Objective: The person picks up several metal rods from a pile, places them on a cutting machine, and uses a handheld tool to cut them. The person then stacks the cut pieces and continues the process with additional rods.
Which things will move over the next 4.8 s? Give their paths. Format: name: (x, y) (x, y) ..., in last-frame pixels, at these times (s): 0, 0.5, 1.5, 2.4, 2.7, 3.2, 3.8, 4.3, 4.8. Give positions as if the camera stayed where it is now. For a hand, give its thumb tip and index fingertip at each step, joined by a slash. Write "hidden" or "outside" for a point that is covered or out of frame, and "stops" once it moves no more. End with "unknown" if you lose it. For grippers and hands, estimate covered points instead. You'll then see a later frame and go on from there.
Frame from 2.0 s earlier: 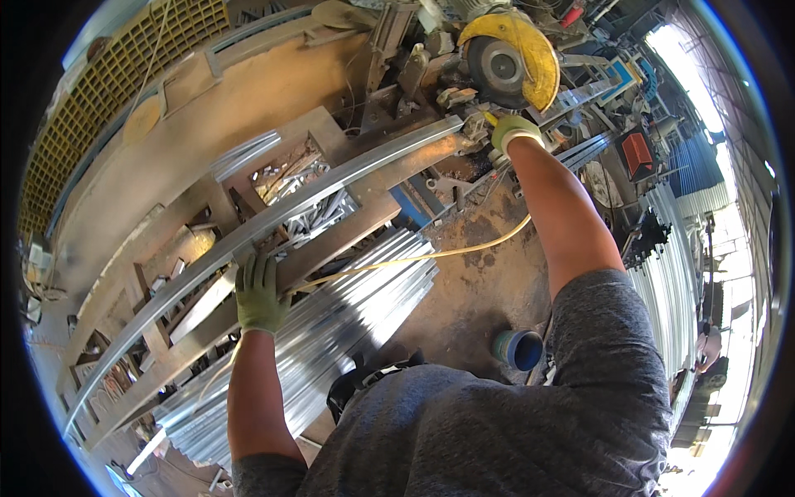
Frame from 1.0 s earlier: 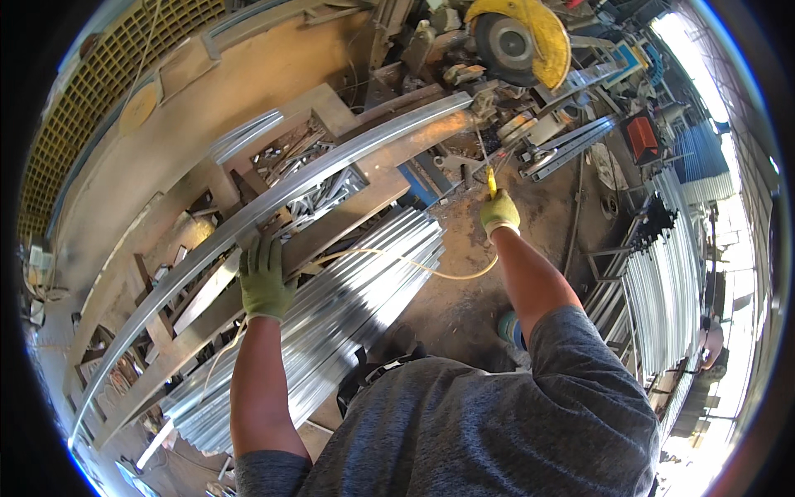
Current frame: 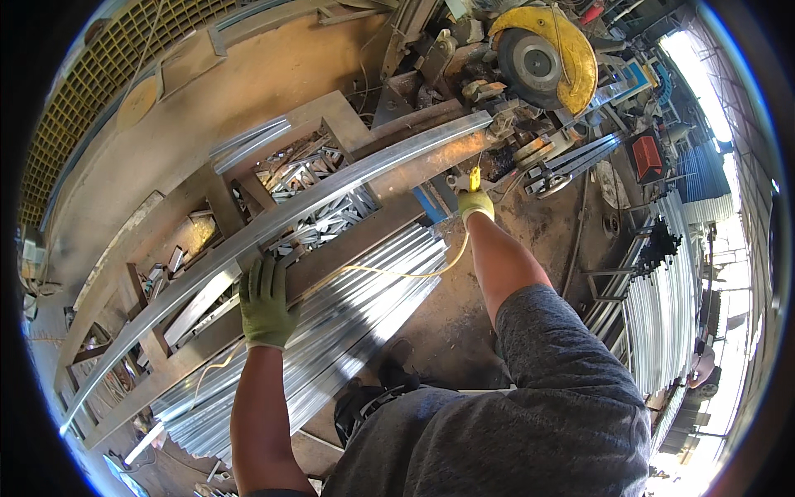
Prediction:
yellow air blow gun: (475, 179) (465, 190) (462, 190) (462, 175) (466, 179) (470, 172) (500, 233) (514, 151) (490, 115)
yellow air hose: (379, 271) (379, 277) (381, 278) (382, 266) (381, 268) (378, 274) (382, 295) (389, 275) (376, 260)
right hand: (468, 194)/(475, 193) (457, 203)/(465, 205) (452, 202)/(455, 207) (449, 179)/(455, 188) (452, 189)/(457, 196) (463, 186)/(470, 190) (488, 249)/(488, 256) (493, 168)/(494, 178) (465, 130)/(466, 136)

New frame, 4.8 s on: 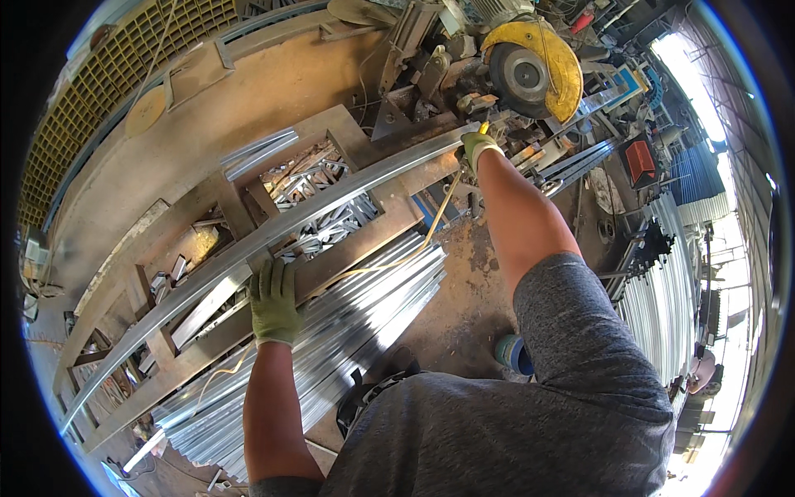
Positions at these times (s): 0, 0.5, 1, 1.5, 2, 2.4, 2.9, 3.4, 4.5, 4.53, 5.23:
yellow air blow gun: (483, 128) (500, 124) (527, 145) (593, 283) (629, 267) (617, 231) (616, 177) (601, 168) (576, 151) (577, 151) (591, 165)
yellow air hose: (379, 268) (384, 254) (399, 259) (449, 295) (512, 301) (536, 294) (561, 259) (567, 241) (586, 224) (587, 224) (589, 244)
left hand: (305, 301)/(289, 263) (306, 304)/(290, 265) (308, 301)/(289, 263) (305, 301)/(299, 271) (406, 361)/(405, 354) (440, 339)/(438, 333) (490, 286)/(487, 284) (519, 283)/(516, 278) (580, 287)/(572, 283) (581, 289)/(573, 285) (571, 296)/(563, 294)
right hand: (460, 143)/(462, 149) (479, 124)/(475, 130) (505, 147)/(501, 156) (573, 278)/(567, 280) (616, 260)/(610, 256) (611, 237)/(604, 240) (619, 190)/(617, 196) (603, 177)/(601, 183) (579, 160)/(582, 167) (579, 159)/(583, 166) (595, 175)/(594, 179)

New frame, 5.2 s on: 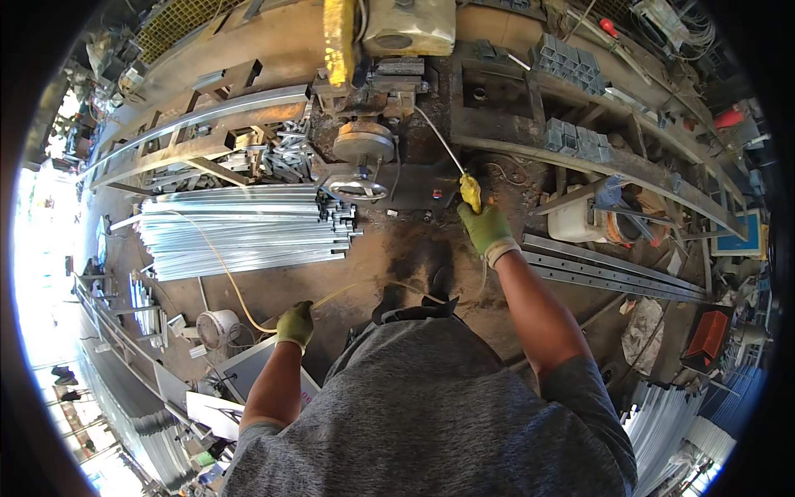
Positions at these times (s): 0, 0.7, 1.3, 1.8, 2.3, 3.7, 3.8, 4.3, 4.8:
yellow air blow gun: (471, 191) (436, 167) (473, 198) (469, 156) (472, 167) (467, 153) (467, 155) (450, 152) (516, 200)
yellow air hose: (366, 282) (340, 300) (353, 300) (385, 277) (396, 266) (399, 308) (400, 312) (399, 315) (379, 298)
left hand: (307, 310)/(311, 303) (296, 325)/(302, 319) (305, 327)/(307, 320) (315, 324)/(316, 316) (309, 313)/(310, 305) (312, 329)/(316, 319) (314, 326)/(319, 317) (316, 325)/(320, 314) (325, 313)/(329, 303)
right hand: (459, 206)/(470, 218) (429, 188)/(449, 191) (462, 210)/(464, 223) (459, 168)/(462, 180) (463, 178)/(464, 184) (469, 166)/(476, 181) (469, 166)/(475, 181) (449, 165)/(454, 177) (512, 211)/(509, 221)

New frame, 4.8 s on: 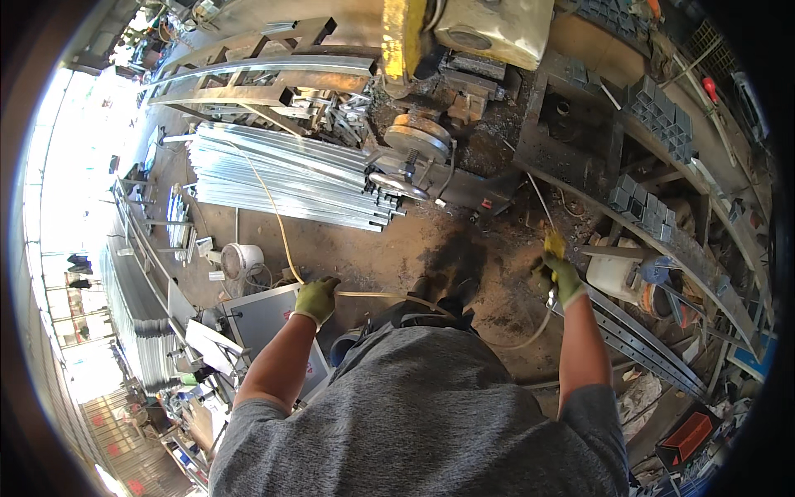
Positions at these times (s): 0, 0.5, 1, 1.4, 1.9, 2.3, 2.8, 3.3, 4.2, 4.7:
yellow air blow gun: (554, 245) (580, 271) (565, 144) (577, 145) (594, 146) (594, 145) (576, 127) (561, 127) (548, 98) (597, 107)
yellow air hose: (385, 296) (399, 283) (399, 289) (433, 285) (455, 283) (453, 291) (450, 294) (444, 296) (456, 285) (467, 279)
left hand: (331, 291)/(339, 282) (347, 272)/(357, 266) (353, 281)/(362, 272) (360, 280)/(367, 269) (379, 273)/(387, 261) (376, 281)/(383, 270) (374, 283)/(381, 269) (373, 289)/(379, 274) (374, 269)/(382, 258) (384, 269)/(392, 256)
right hand: (545, 254)/(539, 262) (566, 287)/(559, 293) (552, 161)/(555, 178) (571, 162)/(576, 178) (588, 164)/(596, 182) (588, 165)/(595, 181) (572, 150)/(580, 167) (560, 148)/(568, 163) (546, 118)/(548, 133) (590, 123)/(595, 141)

